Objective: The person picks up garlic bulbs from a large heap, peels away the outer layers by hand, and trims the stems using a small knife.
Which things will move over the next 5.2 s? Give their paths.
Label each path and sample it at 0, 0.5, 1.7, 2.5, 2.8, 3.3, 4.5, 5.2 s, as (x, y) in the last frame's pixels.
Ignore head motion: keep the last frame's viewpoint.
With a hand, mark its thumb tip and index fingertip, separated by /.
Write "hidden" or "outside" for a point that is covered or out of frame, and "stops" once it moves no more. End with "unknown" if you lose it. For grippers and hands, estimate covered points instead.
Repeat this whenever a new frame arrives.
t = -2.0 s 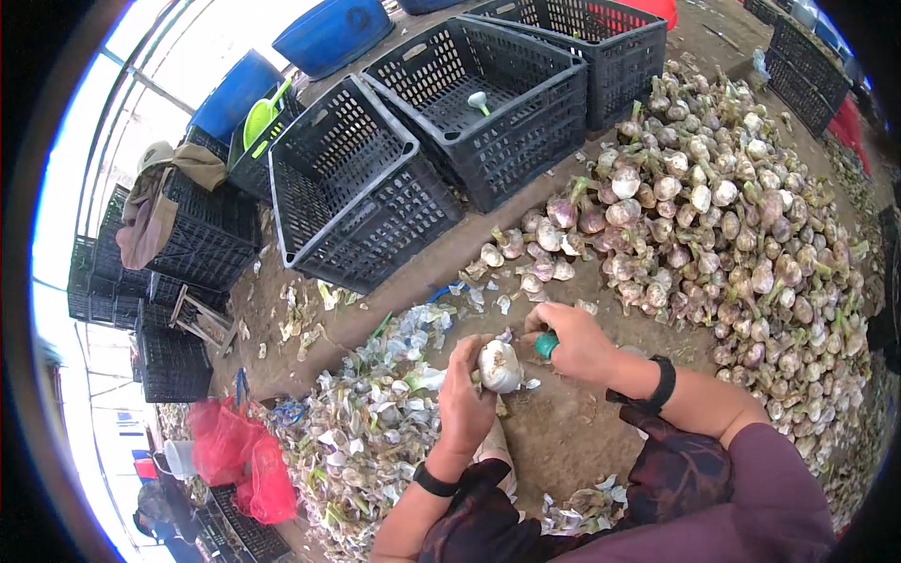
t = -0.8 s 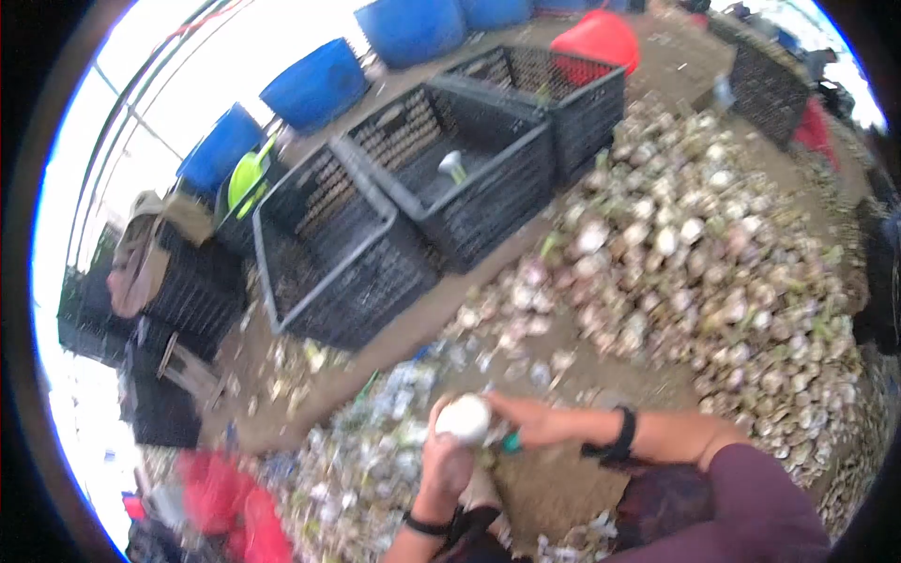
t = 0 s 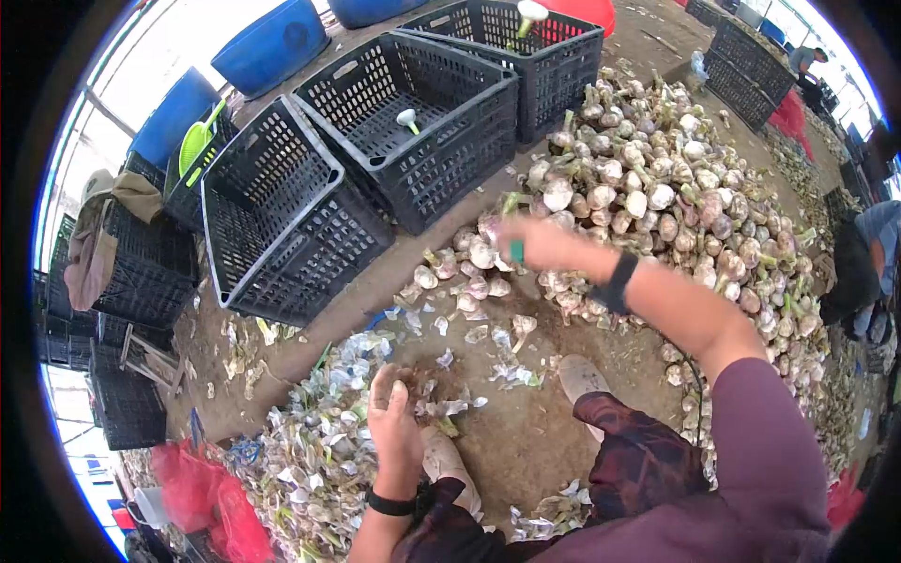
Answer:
small knife with green handle: (517, 249) (482, 365) (471, 395) (474, 395) (466, 394) (516, 308) (482, 364) (461, 413)
garlic bulb with green stem: hidden (452, 363) (435, 398) (436, 392) (436, 393) (429, 406) (447, 416) (426, 402)
left hand: (403, 384)/(394, 366) (433, 387)/(438, 365) (456, 417)/(416, 388) (409, 390)/(440, 377) (421, 389)/(439, 375) (415, 410)/(428, 377) (443, 419)/(449, 397) (421, 401)/(425, 386)
right hand: (511, 254)/(502, 251) (463, 372)/(447, 355) (448, 395)/(447, 384) (452, 390)/(451, 375) (451, 387)/(459, 380) (477, 332)/(472, 331) (480, 357)/(465, 341) (458, 399)/(453, 393)

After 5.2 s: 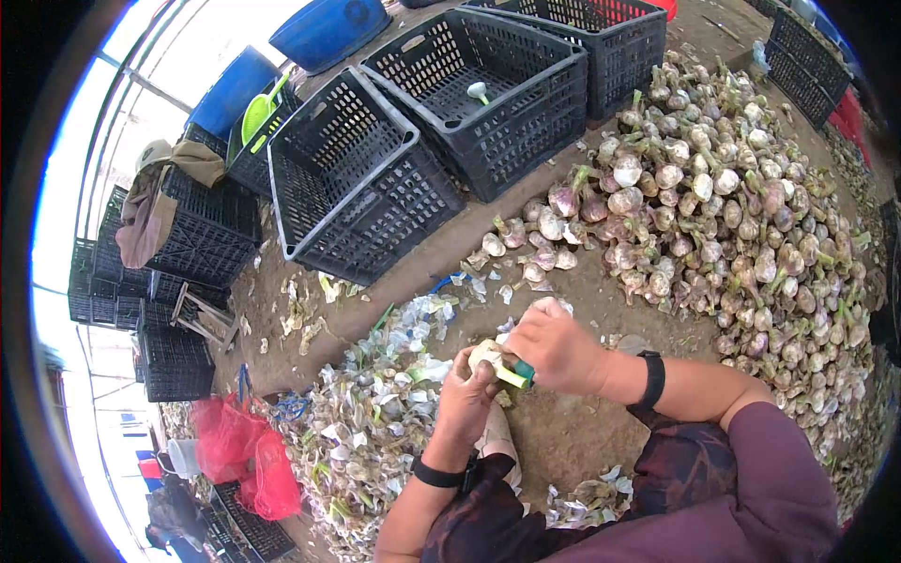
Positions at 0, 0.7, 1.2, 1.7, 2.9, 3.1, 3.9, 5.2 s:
small knife with green handle: (522, 372) (525, 370) (533, 358) (542, 353) (538, 344) (549, 326) (527, 347) (634, 259)
garlic bulb with green stem: (487, 360) (496, 364) (498, 357) (491, 357) (510, 373) (505, 369) (503, 363) (471, 66)
left hand: (483, 358)/(487, 345) (493, 358)/(504, 356) (498, 371)/(491, 338) (480, 376)/(481, 338) (500, 386)/(507, 353) (492, 375)/(500, 347) (516, 384)/(498, 341) (510, 364)/(499, 330)
right hand: (521, 357)/(516, 351) (523, 357)/(520, 346) (534, 352)/(531, 337) (533, 337)/(532, 327) (543, 336)/(538, 321) (549, 318)/(552, 303) (507, 347)/(506, 345) (623, 255)/(633, 252)

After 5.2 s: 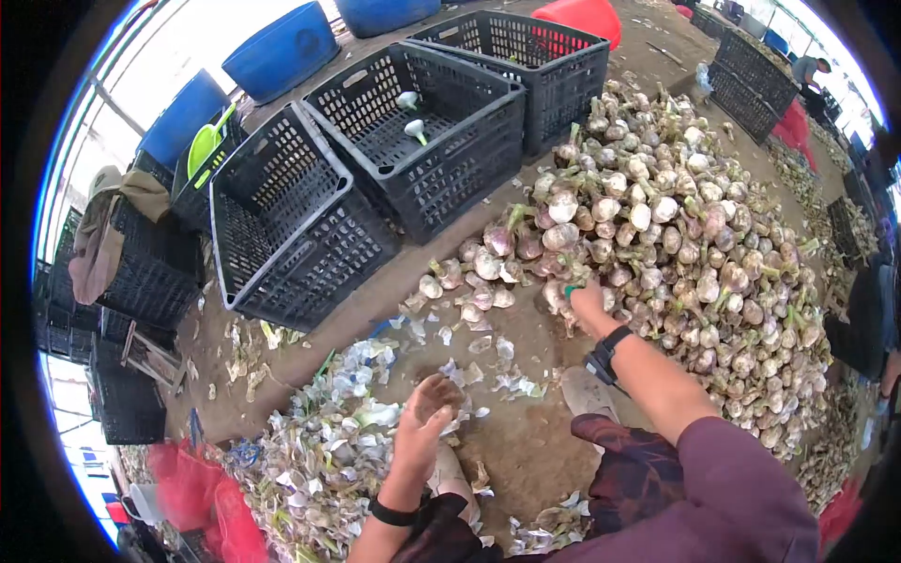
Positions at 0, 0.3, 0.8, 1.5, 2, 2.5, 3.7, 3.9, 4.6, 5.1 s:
small knife with green handle: (572, 293) (494, 382) (477, 398) (480, 383) (493, 386) (468, 403) (464, 413) (471, 387) (470, 395) (482, 371)
garlic bulb with green stem: (576, 274) (455, 391) (441, 401) (440, 398) (430, 409) (428, 401) (428, 403) (443, 411) (447, 414) (450, 413)
left hand: (451, 411)/(438, 377) (465, 411)/(443, 376) (459, 422)/(429, 382) (432, 399)/(438, 377) (421, 430)/(417, 389) (428, 417)/(422, 385) (445, 416)/(428, 388) (454, 431)/(440, 394) stops
right hand: (561, 290)/(571, 286) (472, 380)/(470, 374) (454, 399)/(454, 400) (462, 387)/(452, 375) (478, 372)/(473, 344) (464, 396)/(456, 389) (469, 399)/(461, 394) (476, 373)/(466, 361) (471, 385)/(465, 373) (476, 369)/(470, 357)

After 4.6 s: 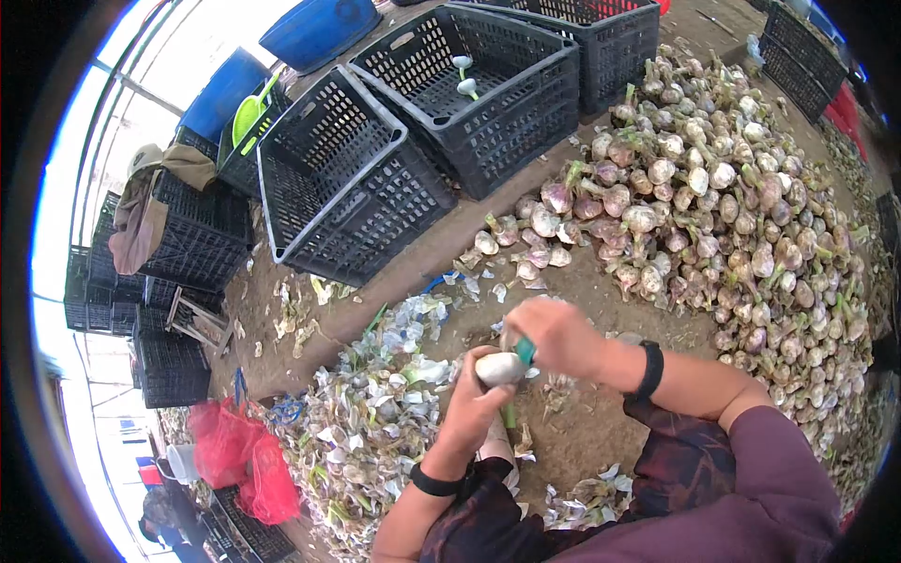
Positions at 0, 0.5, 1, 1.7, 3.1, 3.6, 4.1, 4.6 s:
small knife with green handle: (524, 349) (538, 323) (530, 350) (526, 323) (547, 352) (524, 344) (523, 337) (535, 354)
garlic bulb with green stem: (498, 369) (502, 368) (502, 367) (494, 293) (451, 64) stops
large garlic bulb with thick stem: hidden hidden hidden hidden (477, 361) (483, 356) (485, 347) (486, 342)
left hand: (509, 385)/(495, 351) (509, 383)/(496, 344) (504, 385)/(497, 342) (475, 352)/(468, 325) (499, 380)/(471, 335) (517, 383)/(470, 328) (516, 371)/(472, 321) (458, 342)/(491, 323)
right hand: (526, 338)/(520, 325) (532, 322)/(527, 308) (527, 337)/(518, 327) (503, 308)/(499, 325) (515, 351)/(516, 338) (505, 341)/(496, 332) (516, 335)/(509, 327) (522, 348)/(510, 329)

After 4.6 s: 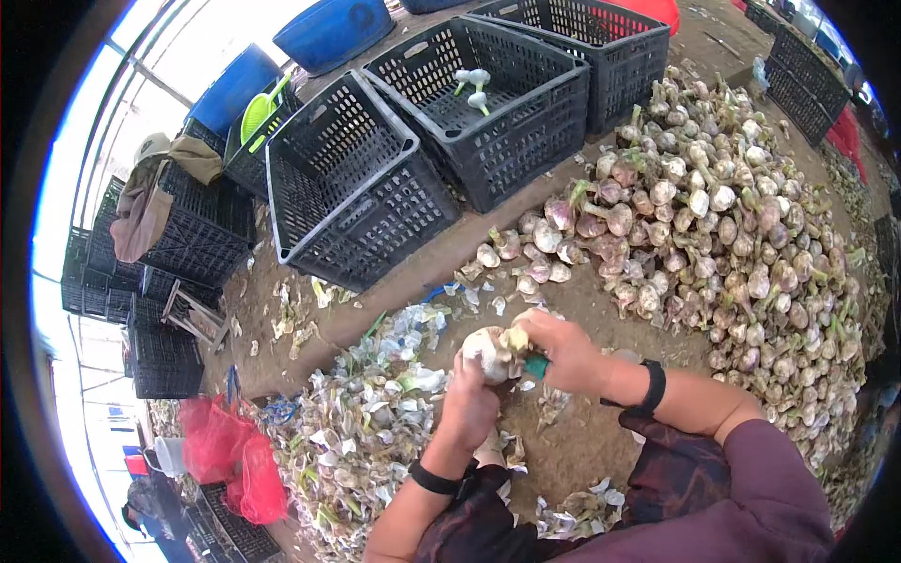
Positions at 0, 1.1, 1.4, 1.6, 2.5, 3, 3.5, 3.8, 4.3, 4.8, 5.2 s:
small knife with green handle: (535, 366) (522, 370) (523, 366) (556, 322) (534, 360) (556, 360) (563, 380) (638, 100) (640, 313) (554, 366) (534, 357)
large garlic bulb with thick stem: (487, 353) (480, 367) (486, 369) (513, 393) (508, 381) (504, 374) (528, 365) (591, 91) (590, 37) hidden hidden
garlic bulb with slender stem: hidden hidden hidden hidden hidden hidden hidden hidden (657, 282) (514, 355) (504, 360)
left hand: (461, 352)/(493, 334) (467, 366)/(484, 349) (494, 381)/(493, 355) (511, 404)/(509, 369) (518, 406)/(494, 362) (505, 401)/(486, 346) (525, 401)/(490, 334) (517, 386)/(483, 330) (524, 389)/(512, 346) (515, 375)/(499, 334) (520, 385)/(490, 342)
right hand: (523, 360)/(512, 341) (523, 363)/(512, 350) (525, 347)/(521, 337) (562, 324)/(557, 314) (539, 346)/(534, 339) (537, 365)/(522, 355) (538, 381)/(513, 341) (616, 94)/(587, 99) (642, 306)/(649, 281) (531, 359)/(514, 333) (521, 360)/(513, 346)

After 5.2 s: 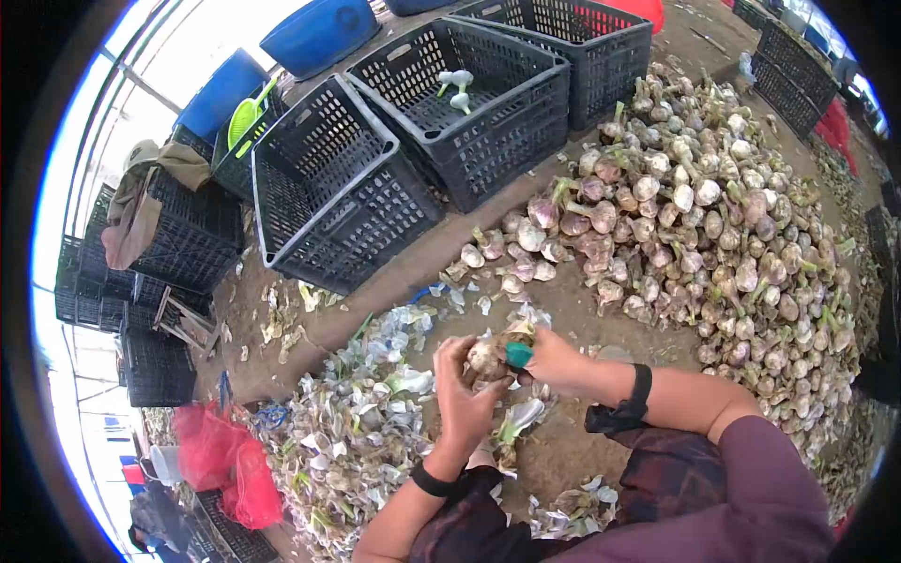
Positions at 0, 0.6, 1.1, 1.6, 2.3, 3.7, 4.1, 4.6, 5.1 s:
small knife with green handle: (517, 355) (529, 365) (550, 334) (514, 373) (530, 337) (530, 341) (518, 372) (527, 356) (516, 368)
garlic bulb with slender stem: (487, 359) (486, 362) (489, 367) (469, 366) (507, 396) (499, 380) (475, 364) (482, 370) (478, 364)
left hand: (504, 383)/(472, 341) (459, 358)/(489, 344) (475, 380)/(485, 344) (466, 365)/(472, 348) (509, 404)/(503, 374) (497, 386)/(496, 365) (476, 371)/(471, 350) (480, 373)/(479, 354) (490, 371)/(469, 353)
right hand: (504, 359)/(496, 344) (510, 363)/(507, 348) (531, 324)/(526, 314) (511, 367)/(498, 349) (535, 329)/(530, 320) (527, 330)/(523, 320) (515, 367)/(508, 355) (523, 349)/(517, 339) (518, 364)/(509, 351)

